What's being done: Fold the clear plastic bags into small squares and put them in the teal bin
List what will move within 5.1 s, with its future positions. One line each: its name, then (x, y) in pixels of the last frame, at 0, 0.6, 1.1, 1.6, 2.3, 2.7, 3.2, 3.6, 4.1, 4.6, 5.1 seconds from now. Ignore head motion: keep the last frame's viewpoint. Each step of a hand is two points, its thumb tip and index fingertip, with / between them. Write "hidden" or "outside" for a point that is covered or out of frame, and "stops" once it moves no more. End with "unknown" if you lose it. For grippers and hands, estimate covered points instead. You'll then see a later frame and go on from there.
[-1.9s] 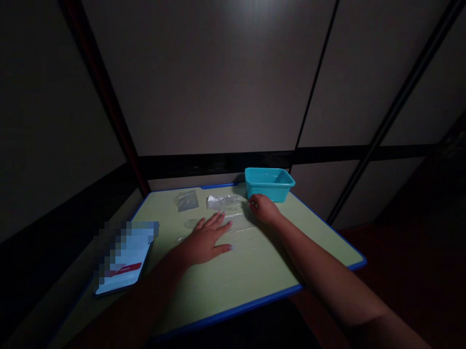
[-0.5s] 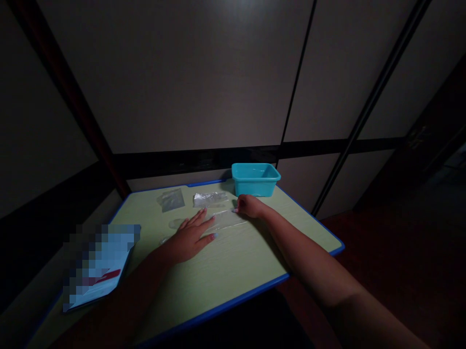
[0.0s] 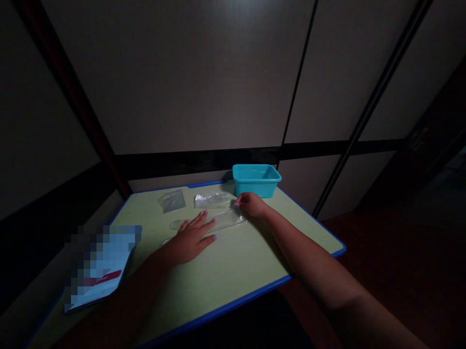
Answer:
left hand: (215, 237)/(216, 221) (217, 239)/(222, 229) (217, 239)/(219, 222) unknown
right hand: (238, 206)/(236, 205) (239, 210)/(240, 205) (235, 216)/(239, 213) (236, 203)/(236, 210) (234, 212)/(237, 214) (238, 215)/(234, 218) (244, 209)/(241, 205) (237, 216)/(241, 213) (232, 221)/(237, 211) (229, 217)/(232, 214) (234, 229)/(230, 217)

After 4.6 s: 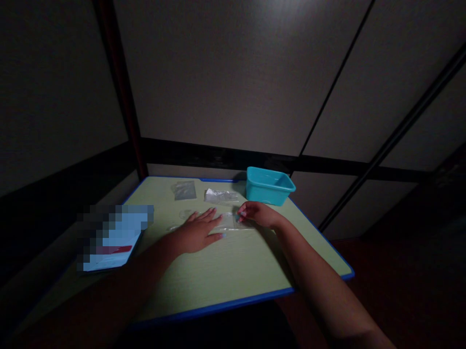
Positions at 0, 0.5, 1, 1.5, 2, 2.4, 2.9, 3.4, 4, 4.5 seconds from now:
right hand: (238, 216)/(241, 214) (241, 229)/(238, 216) (248, 209)/(247, 214) (243, 217)/(240, 214) (241, 216)/(244, 212) (241, 216)/(241, 214) (242, 216)/(245, 212) (243, 215)/(241, 212) (247, 205)/(248, 213) (251, 213)/(245, 213)

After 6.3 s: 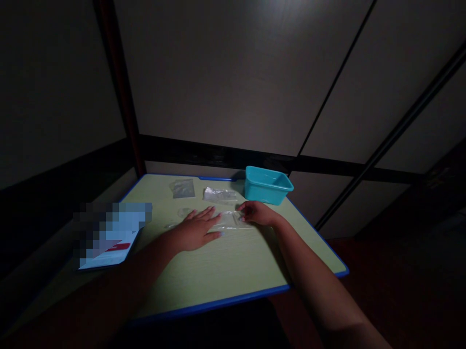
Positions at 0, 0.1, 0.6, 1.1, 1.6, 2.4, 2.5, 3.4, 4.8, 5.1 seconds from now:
right hand: (242, 220)/(238, 212) (243, 221)/(238, 211) (249, 217)/(241, 212) (249, 216)/(245, 214) (246, 210)/(248, 212) (247, 207)/(248, 212) (247, 207)/(248, 212) (244, 210)/(247, 213) (251, 191)/(247, 196) (248, 190)/(239, 196)

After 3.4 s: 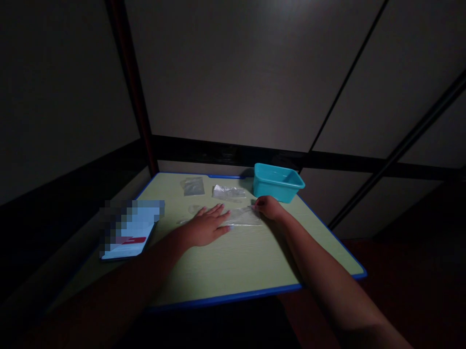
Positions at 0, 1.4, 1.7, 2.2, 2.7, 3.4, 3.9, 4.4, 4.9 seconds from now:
right hand: (253, 207)/(256, 210) (260, 188)/(256, 194) (257, 187)/(248, 193) (255, 193)/(251, 202) (250, 209)/(254, 204) (248, 207)/(253, 210) (252, 208)/(254, 210) (251, 216)/(249, 211) (254, 215)/(253, 208)

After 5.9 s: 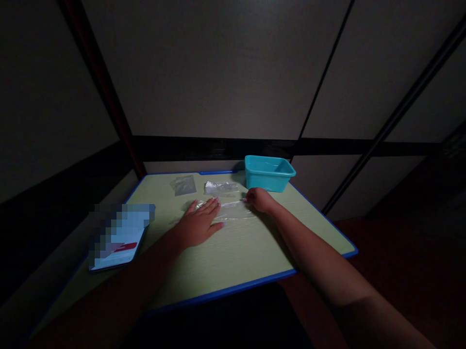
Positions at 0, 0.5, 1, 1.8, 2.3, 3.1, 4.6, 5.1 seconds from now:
left hand: (224, 224)/(223, 206) (219, 218)/(210, 202) (225, 222)/(224, 203) unknown

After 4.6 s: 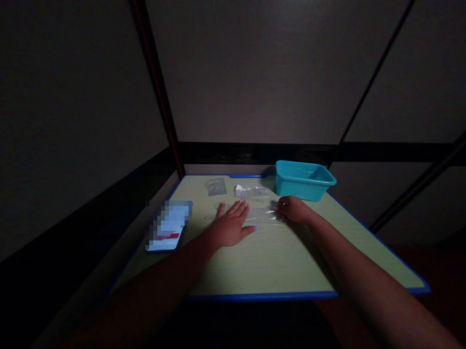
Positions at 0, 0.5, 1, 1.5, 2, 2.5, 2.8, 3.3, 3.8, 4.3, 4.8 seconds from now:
long clear plastic bag: (251, 214) (250, 214) (251, 212) (254, 211) (263, 217) (264, 219) (265, 219) (268, 216) (263, 216) (260, 216) (259, 216)
left hand: (256, 228)/(251, 207) (254, 224)/(250, 207) (256, 225)/(252, 206) (260, 230)/(256, 209) (274, 248)/(275, 218) (277, 255)/(276, 228) (275, 240)/(276, 217) (269, 223)/(274, 219) (267, 223)/(271, 220) unknown
right hand: (277, 208)/(278, 213) (274, 206)/(278, 213) (276, 206)/(276, 207) (275, 194)/(276, 187) (274, 196)/(269, 186) (273, 196)/(269, 189) (271, 199)/(267, 192) (277, 189)/(271, 192) (276, 216)/(266, 206) (277, 227)/(262, 209) (275, 232)/(265, 218)

